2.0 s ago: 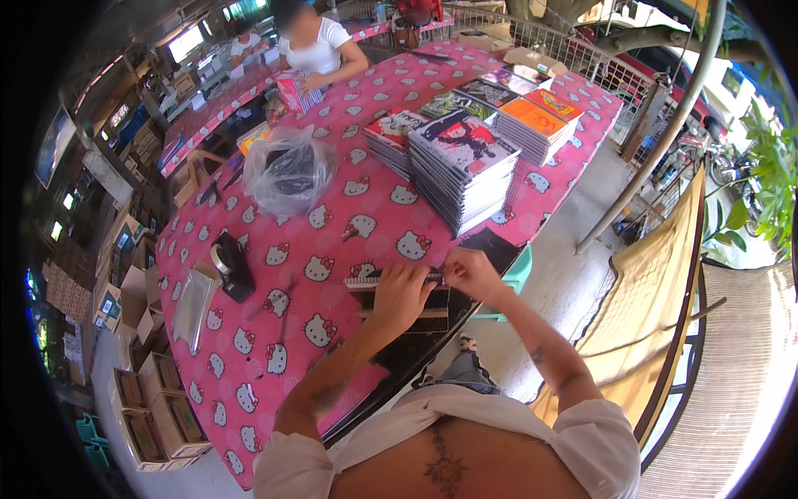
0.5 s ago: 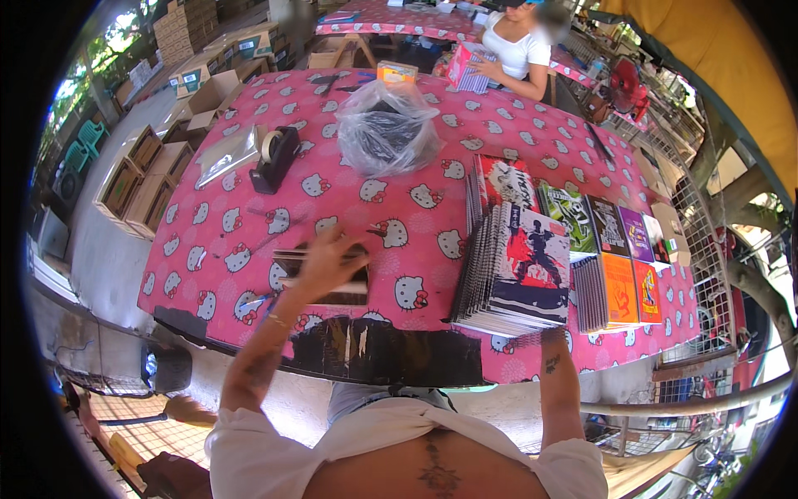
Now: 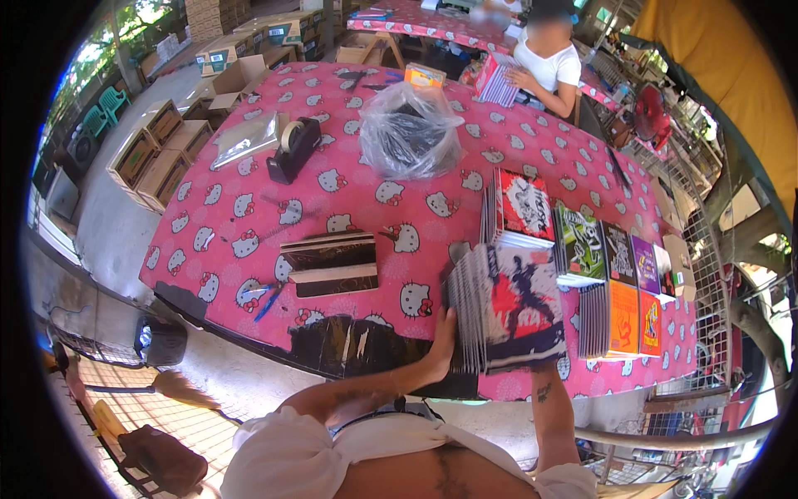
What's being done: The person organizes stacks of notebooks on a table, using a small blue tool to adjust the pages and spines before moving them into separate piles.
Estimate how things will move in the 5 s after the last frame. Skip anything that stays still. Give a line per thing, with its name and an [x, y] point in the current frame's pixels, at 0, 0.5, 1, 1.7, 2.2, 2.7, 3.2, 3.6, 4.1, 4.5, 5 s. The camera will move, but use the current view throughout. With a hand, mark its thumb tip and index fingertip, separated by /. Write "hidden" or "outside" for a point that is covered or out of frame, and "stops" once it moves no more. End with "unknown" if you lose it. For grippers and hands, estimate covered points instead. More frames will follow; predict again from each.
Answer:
stack of spiral notebooks with navy, red and white cover: [509, 308] [481, 332] [466, 330] stops
dark wooden binding jig: [330, 263] [330, 263] [330, 263] [317, 235] [313, 224] stops
blue-handled cutting pliers: [267, 297] [267, 297] [249, 263] [326, 258] [372, 301] [399, 309] [412, 320] [426, 312] [424, 317] [423, 303] [427, 300]
left hand: [452, 311]/[458, 306] [308, 298]/[288, 268] [239, 237]/[248, 234] [335, 266]/[339, 260] [377, 295]/[387, 297] [399, 300]/[418, 306] [418, 302]/[432, 316] [436, 293]/[444, 306] [431, 304]/[438, 314] [431, 306]/[430, 320] [433, 303]/[433, 314]

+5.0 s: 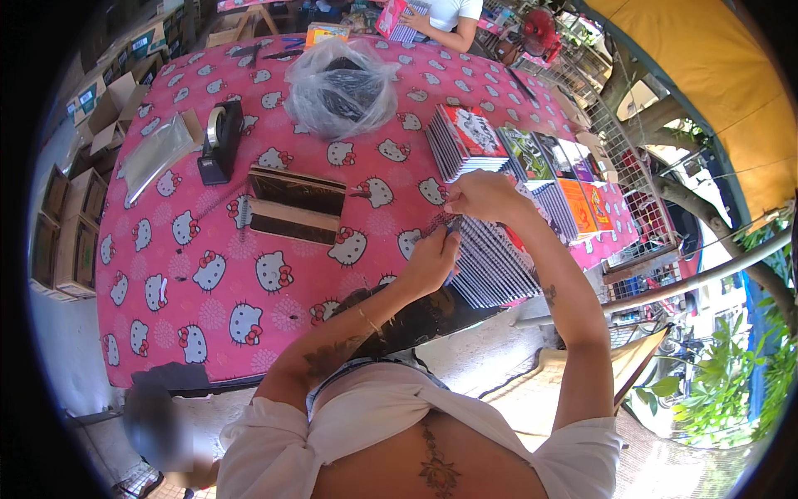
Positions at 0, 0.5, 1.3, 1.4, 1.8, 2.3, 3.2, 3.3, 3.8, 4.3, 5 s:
blue-handled cutting pliers: [450, 233] [451, 235] [450, 250] [445, 248] [446, 242] [444, 245] [440, 247] [436, 246] [435, 248] [434, 250] [434, 259]
left hand: [458, 234]/[456, 245] [456, 238]/[454, 250] [455, 256]/[450, 268] [450, 252]/[447, 264] [451, 246]/[444, 257] [448, 249]/[441, 258] [445, 250]/[441, 266] [442, 248]/[438, 261] [443, 248]/[439, 261] [440, 251]/[437, 264] [441, 263]/[436, 276]
right hand: [452, 204]/[459, 202] [449, 213]/[456, 205] [440, 199]/[453, 194] [434, 197]/[447, 191] [442, 214]/[453, 211] [437, 212]/[449, 208] [431, 208]/[434, 199] [433, 214]/[434, 205] [431, 220]/[437, 214] [435, 226]/[435, 219] [433, 226]/[434, 222]

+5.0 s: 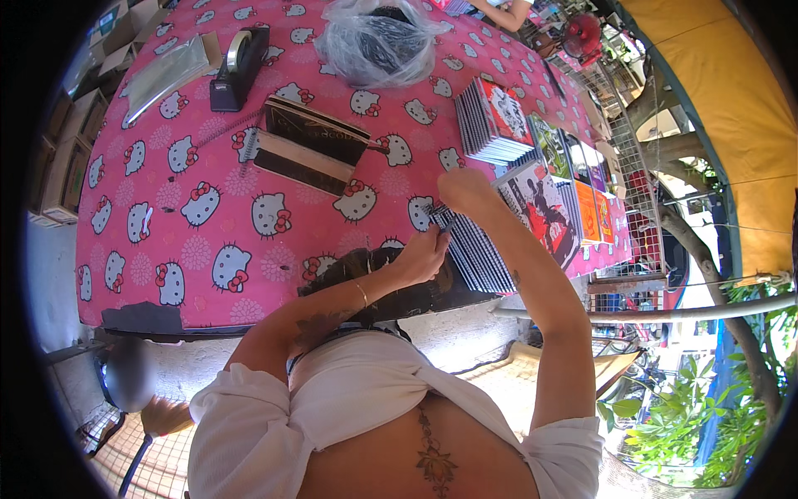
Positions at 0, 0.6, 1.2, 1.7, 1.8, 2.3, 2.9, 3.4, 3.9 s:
blue-handled cutting pliers: [443, 231] [435, 233] [433, 233] [430, 234] [432, 234] [430, 235] [425, 245] [426, 246] [416, 208]
left hand: [449, 236]/[440, 249] [440, 233]/[435, 246] [438, 231]/[434, 238] [436, 230]/[429, 242] [437, 229]/[431, 244] [434, 230]/[429, 245] [431, 235]/[428, 249] [429, 231]/[428, 246] [414, 210]/[408, 208]
right hand: [448, 196]/[450, 192] [444, 195]/[443, 192] [439, 198]/[438, 196] [439, 201]/[436, 198] [440, 202]/[438, 200] [437, 203]/[435, 200] [433, 205]/[431, 198] [427, 201]/[425, 197] [447, 133]/[455, 125]

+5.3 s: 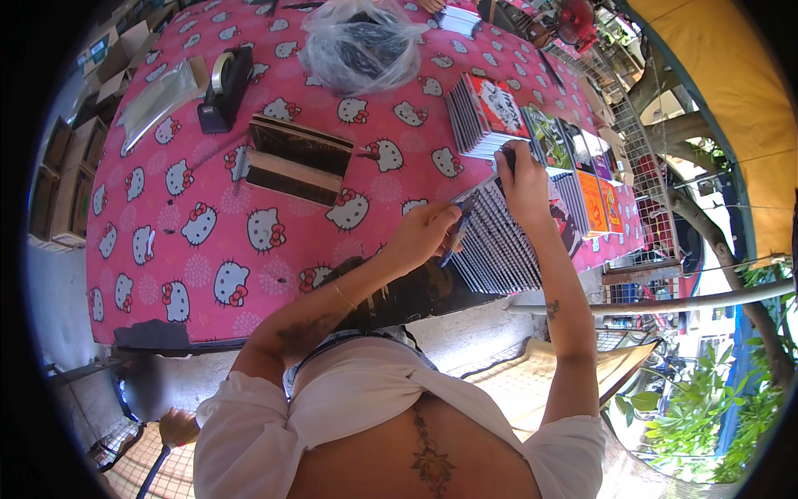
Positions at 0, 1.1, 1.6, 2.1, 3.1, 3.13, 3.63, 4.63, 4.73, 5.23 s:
blue-handled cutting pliers: [458, 228] [442, 224] [443, 235] [438, 241] [438, 222] [438, 225] [433, 249] [419, 242] [418, 238] [427, 246]
left hand: [453, 210]/[462, 218] [452, 224]/[444, 209] [447, 223]/[447, 223] [436, 221]/[443, 231] [437, 227]/[438, 234] [437, 227]/[438, 234] [430, 233]/[435, 242] [416, 228]/[422, 231] [414, 228]/[420, 232] [421, 227]/[427, 239]

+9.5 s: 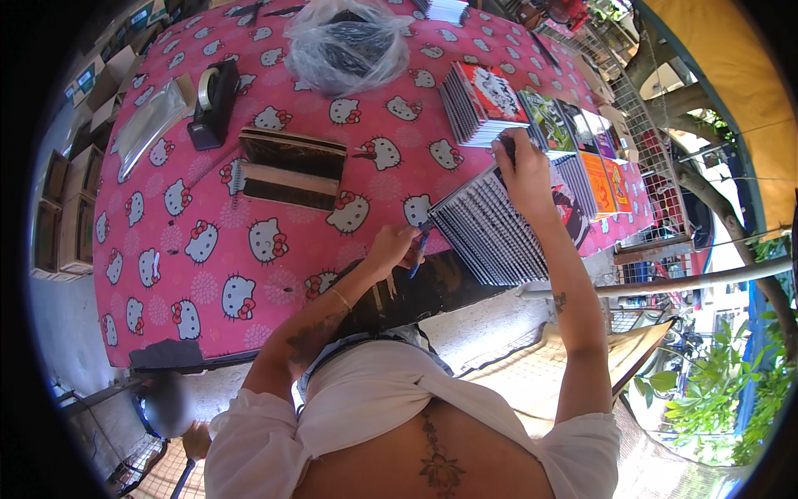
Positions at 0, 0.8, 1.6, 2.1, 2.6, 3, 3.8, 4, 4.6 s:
blue-handled cutting pliers: [419, 248] [417, 243] [414, 239] [419, 224] [380, 247] stops
bunch of black spiral wire offcuts: [507, 147] [506, 146] [503, 145] [507, 139] [379, 41] hidden hidden hidden hidden
left hand: [414, 229]/[420, 239] [416, 225]/[418, 236] [414, 225]/[413, 234] [421, 233]/[412, 228] [389, 256]/[389, 228] [316, 70]/[312, 43] outside outside [317, 15]/[311, 6]
right hand: [496, 145]/[506, 137] [495, 144]/[506, 137] [493, 143]/[503, 135] [497, 132]/[505, 125] [381, 23]/[375, 27] outside [427, 15]/[430, 11] [445, 16]/[447, 11] [399, 17]/[411, 10]

